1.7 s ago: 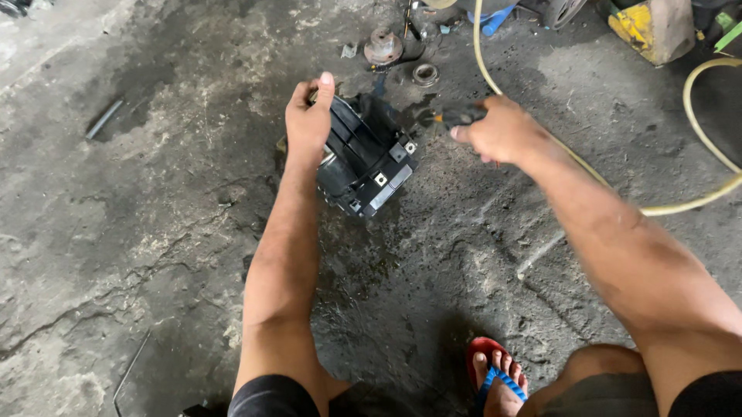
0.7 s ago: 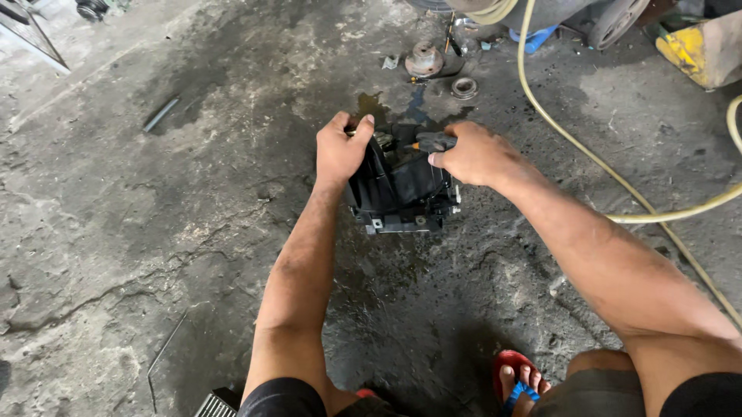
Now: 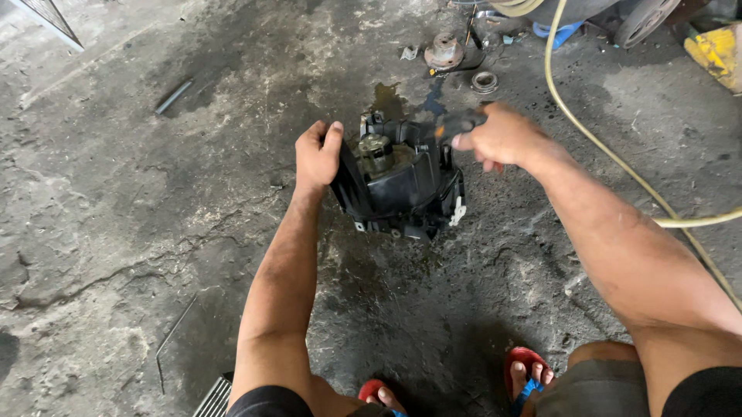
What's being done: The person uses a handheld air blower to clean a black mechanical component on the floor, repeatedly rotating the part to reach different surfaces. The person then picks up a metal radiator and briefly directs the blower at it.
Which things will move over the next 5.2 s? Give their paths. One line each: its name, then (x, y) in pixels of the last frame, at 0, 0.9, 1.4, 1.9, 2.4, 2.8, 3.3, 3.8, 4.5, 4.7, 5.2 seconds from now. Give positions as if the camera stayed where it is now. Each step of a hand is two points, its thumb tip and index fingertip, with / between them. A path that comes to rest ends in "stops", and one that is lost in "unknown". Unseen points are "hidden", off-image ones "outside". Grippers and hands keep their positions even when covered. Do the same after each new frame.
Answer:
black blower motor housing: (397, 180) (366, 188) (363, 187) (363, 188) (365, 185) (361, 174) (369, 166) (396, 140) (464, 198) (442, 222) (442, 222)
air blow gun with orange tip: (461, 123) (478, 158) (477, 155) (473, 158) (463, 165) (454, 168) (481, 165) (507, 151) (528, 169) (490, 186) (363, 226)
left hand: (338, 124)/(332, 143) (275, 147)/(283, 161) (266, 151)/(276, 162) (265, 152)/(275, 163) (272, 149)/(281, 161) (275, 143)/(283, 153) (278, 124)/(290, 139) (367, 87)/(353, 102) (536, 272)/(524, 241) (492, 235)/(492, 229) (356, 243)/(349, 253)
right hand: (458, 143)/(470, 145) (477, 170)/(494, 174) (472, 173)/(488, 175) (472, 177)/(485, 179) (461, 183)/(474, 185) (453, 184)/(467, 188) (479, 181)/(491, 182) (503, 180)/(533, 188) (525, 199)/(553, 199) (488, 208)/(507, 203) (368, 242)/(374, 223)

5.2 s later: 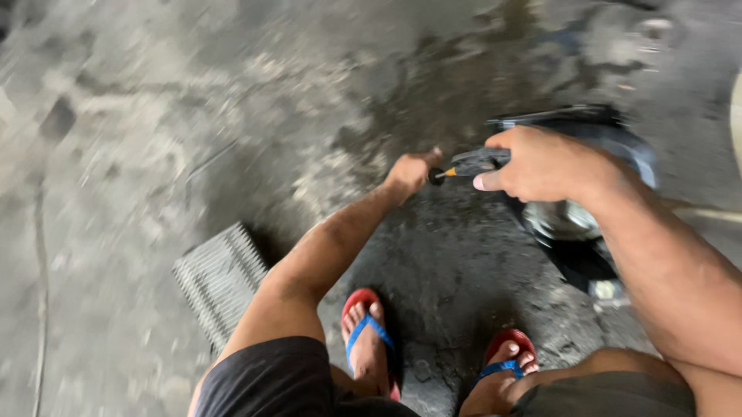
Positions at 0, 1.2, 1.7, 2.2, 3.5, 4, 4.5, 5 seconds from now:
air blow gun with orange tip: (479, 161) (393, 210) (456, 196) (473, 175) (582, 86) (568, 87) (590, 99) (584, 95)
finned metal radiator: (226, 287) (226, 287) (295, 249) (391, 244) (524, 109) (534, 120) stops
left hand: (441, 167)/(426, 173) (210, 247)/(222, 260) (283, 199)/(254, 214) (424, 204)/(403, 196) (462, 114)/(442, 58) (481, 96)/(486, 45) (487, 102)/(494, 68) (483, 102)/(488, 66)
right hand: (478, 184)/(491, 162) (396, 230)/(411, 225) (451, 216)/(467, 215) (472, 195)/(485, 195) (571, 112)/(594, 81) (555, 105)/(585, 75) (575, 119)/(588, 111) (568, 124)/(572, 119)

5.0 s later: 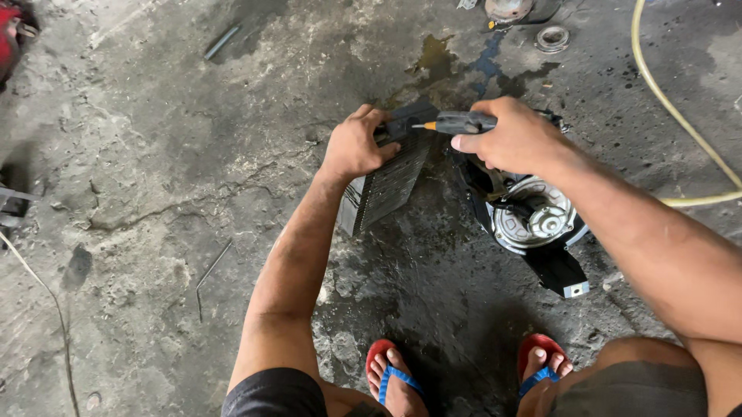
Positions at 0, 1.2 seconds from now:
air blow gun with orange tip: (461, 123) (424, 153)
left hand: (394, 150)/(387, 120) (359, 114)/(347, 108)
right hand: (457, 150)/(464, 143) (416, 172)/(428, 170)

